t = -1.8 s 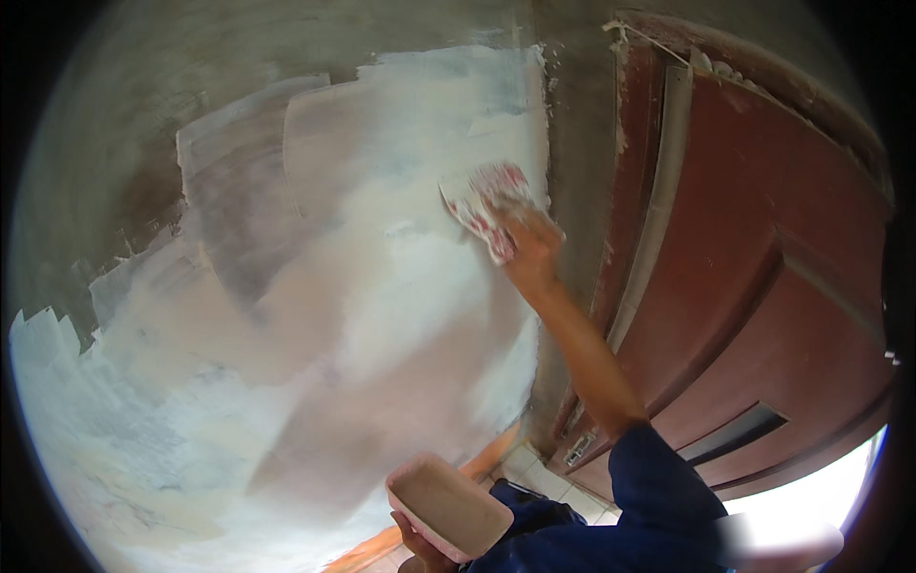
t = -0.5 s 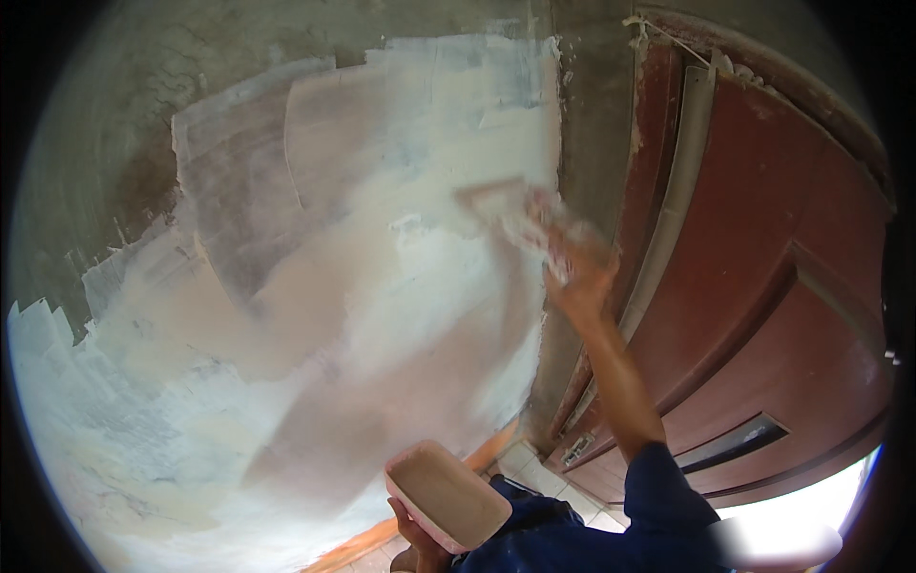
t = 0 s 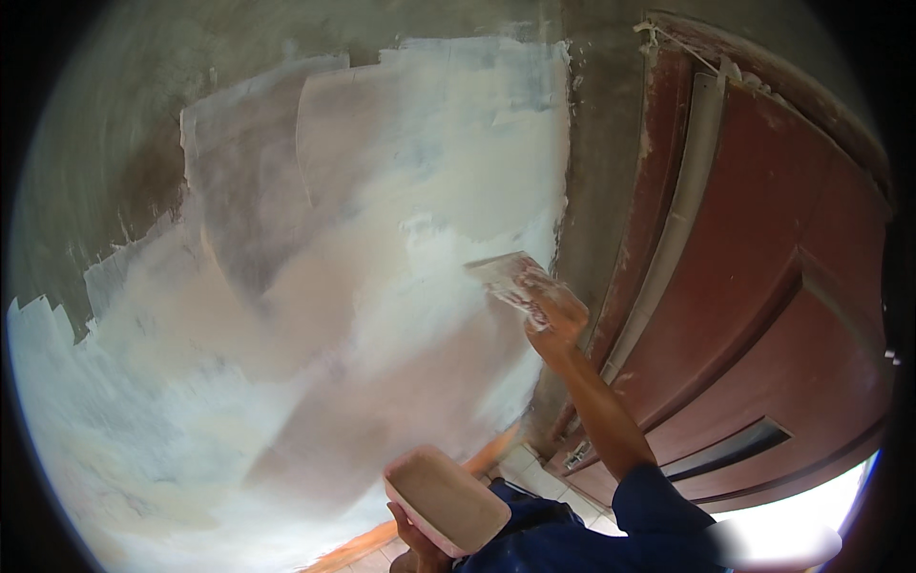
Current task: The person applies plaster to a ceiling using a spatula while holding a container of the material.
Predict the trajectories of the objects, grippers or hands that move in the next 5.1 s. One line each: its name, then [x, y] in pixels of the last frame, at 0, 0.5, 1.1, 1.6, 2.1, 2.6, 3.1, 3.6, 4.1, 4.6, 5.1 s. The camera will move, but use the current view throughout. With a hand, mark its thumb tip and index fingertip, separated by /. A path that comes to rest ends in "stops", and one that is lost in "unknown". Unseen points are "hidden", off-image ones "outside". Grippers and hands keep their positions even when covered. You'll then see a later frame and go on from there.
red plaster-covered spatula: [514, 279] [484, 253] [487, 171] [524, 271] [530, 265] [541, 173] [562, 227] [538, 259] [539, 163] [572, 224] [534, 258]
right hand: [530, 293]/[525, 271] [487, 293]/[476, 254] [505, 213]/[498, 183] [528, 298]/[525, 276] [530, 281]/[526, 261] [543, 210]/[544, 180] [572, 263]/[568, 228] [545, 294]/[542, 259] [549, 197]/[551, 164] [574, 258]/[581, 217] [537, 287]/[537, 253]

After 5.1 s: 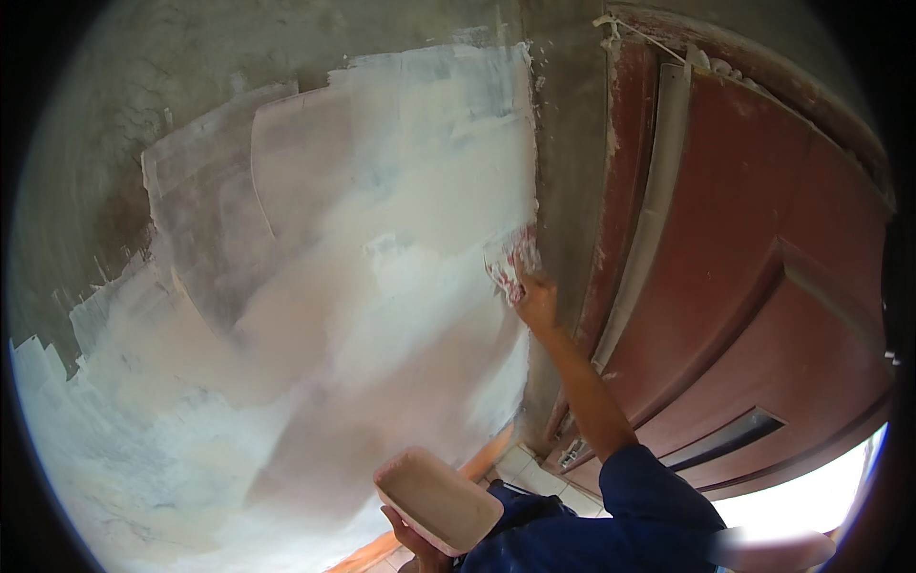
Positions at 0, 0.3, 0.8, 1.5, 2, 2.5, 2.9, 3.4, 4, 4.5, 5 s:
red plaster-covered spatula: [512, 261] [541, 267] [522, 259] [507, 238] [548, 209] [521, 257] [510, 166] [520, 284] [477, 175] [528, 273] [482, 300]
right hand: [518, 289]/[515, 256] [548, 295]/[546, 258] [535, 276]/[531, 249] [512, 266]/[509, 231] [554, 242]/[555, 206] [543, 268]/[535, 243] [525, 198]/[524, 157] [534, 305]/[527, 277] [490, 212]/[484, 170] [526, 299]/[525, 267] [485, 324]/[480, 300]

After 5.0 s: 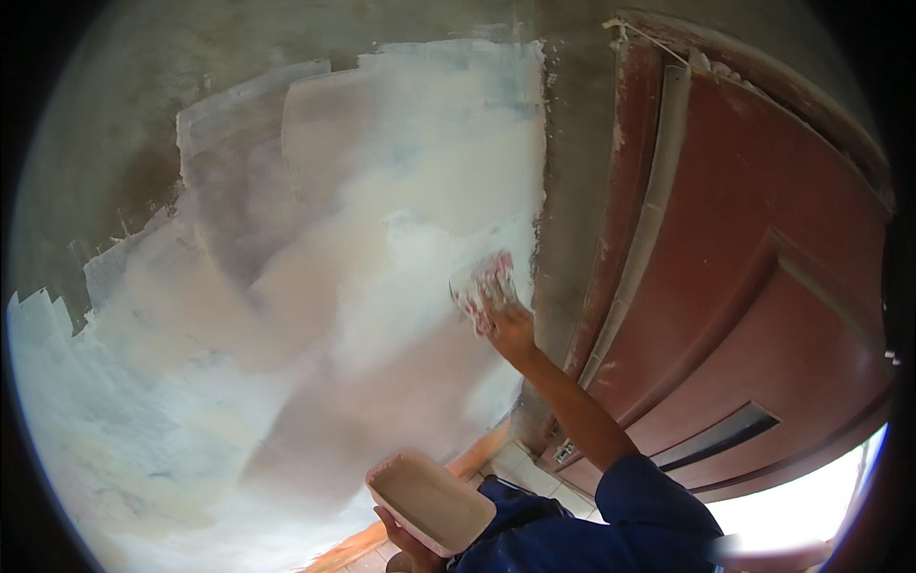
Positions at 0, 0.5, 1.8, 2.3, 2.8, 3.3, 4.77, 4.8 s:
red plaster-covered spatula: [484, 288] [511, 169] [526, 260] [519, 277] [514, 163] [544, 237] [530, 241] [532, 234]
left hand: [377, 508]/[402, 480] [384, 507]/[408, 480] [382, 504]/[406, 477] [385, 503]/[409, 476] [392, 494]/[418, 468] stops
right hand: [486, 312]/[483, 287] [518, 202]/[519, 171] [520, 282]/[524, 256] [520, 299]/[520, 273] [522, 199]/[523, 164] [543, 265]/[551, 231] [550, 243]/[545, 232] [552, 237]/[548, 224]

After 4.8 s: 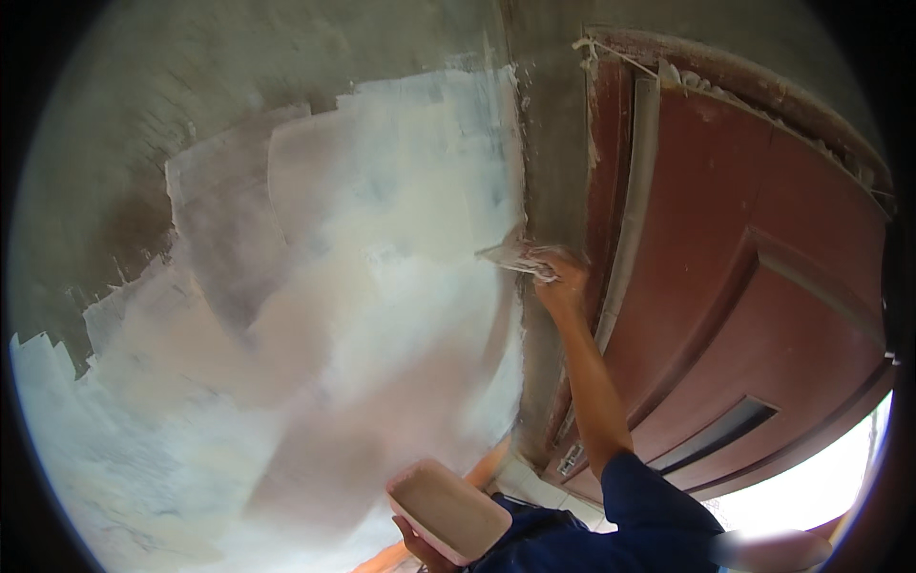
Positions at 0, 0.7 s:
right hand: [539, 259]/[533, 246] [509, 284]/[506, 254]

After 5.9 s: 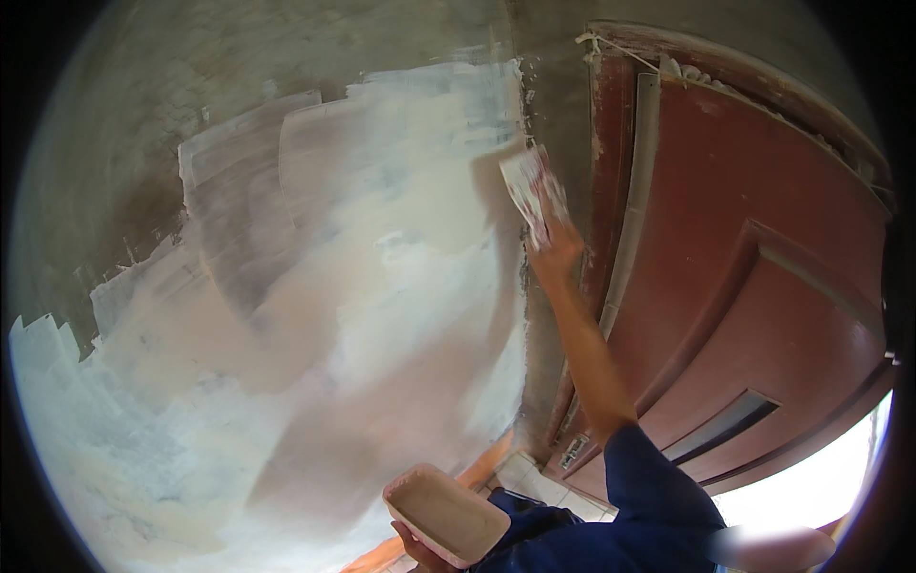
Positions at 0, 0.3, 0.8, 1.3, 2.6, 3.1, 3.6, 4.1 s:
red plaster-covered spatula: [531, 188] [504, 203] [540, 221] [493, 343] [459, 442] [429, 503] stops
pink rectangular plaster tub: hidden [449, 516] [445, 517] [438, 521] [420, 510] [428, 511] [435, 525] [440, 523]
right hand: [531, 216]/[540, 185] [516, 238]/[512, 202] [538, 247]/[545, 216] [499, 359]/[499, 335] [490, 451]/[477, 424] [439, 498]/[434, 467] [435, 515]/[423, 480] [444, 520]/[429, 494]

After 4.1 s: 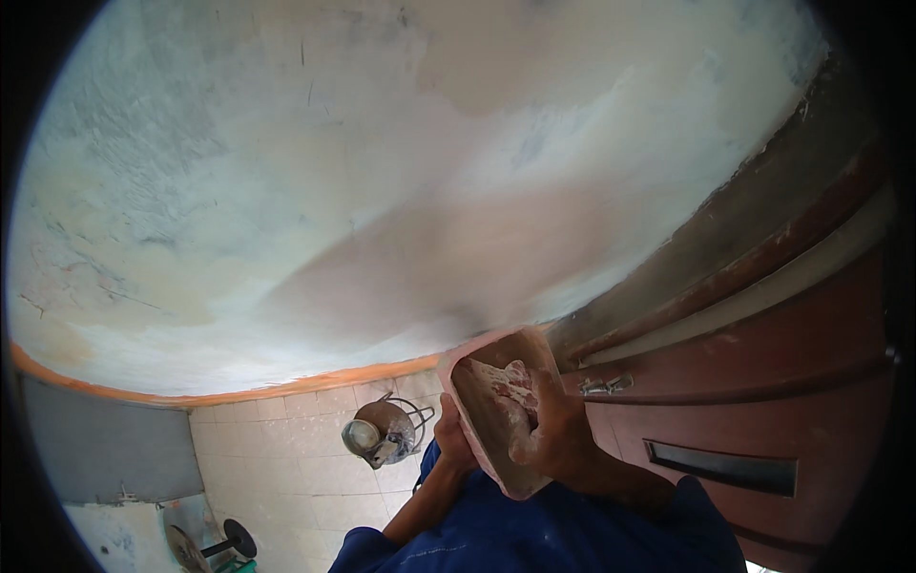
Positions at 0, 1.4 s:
left hand: [449, 391]/[478, 369] [416, 387]/[464, 355]

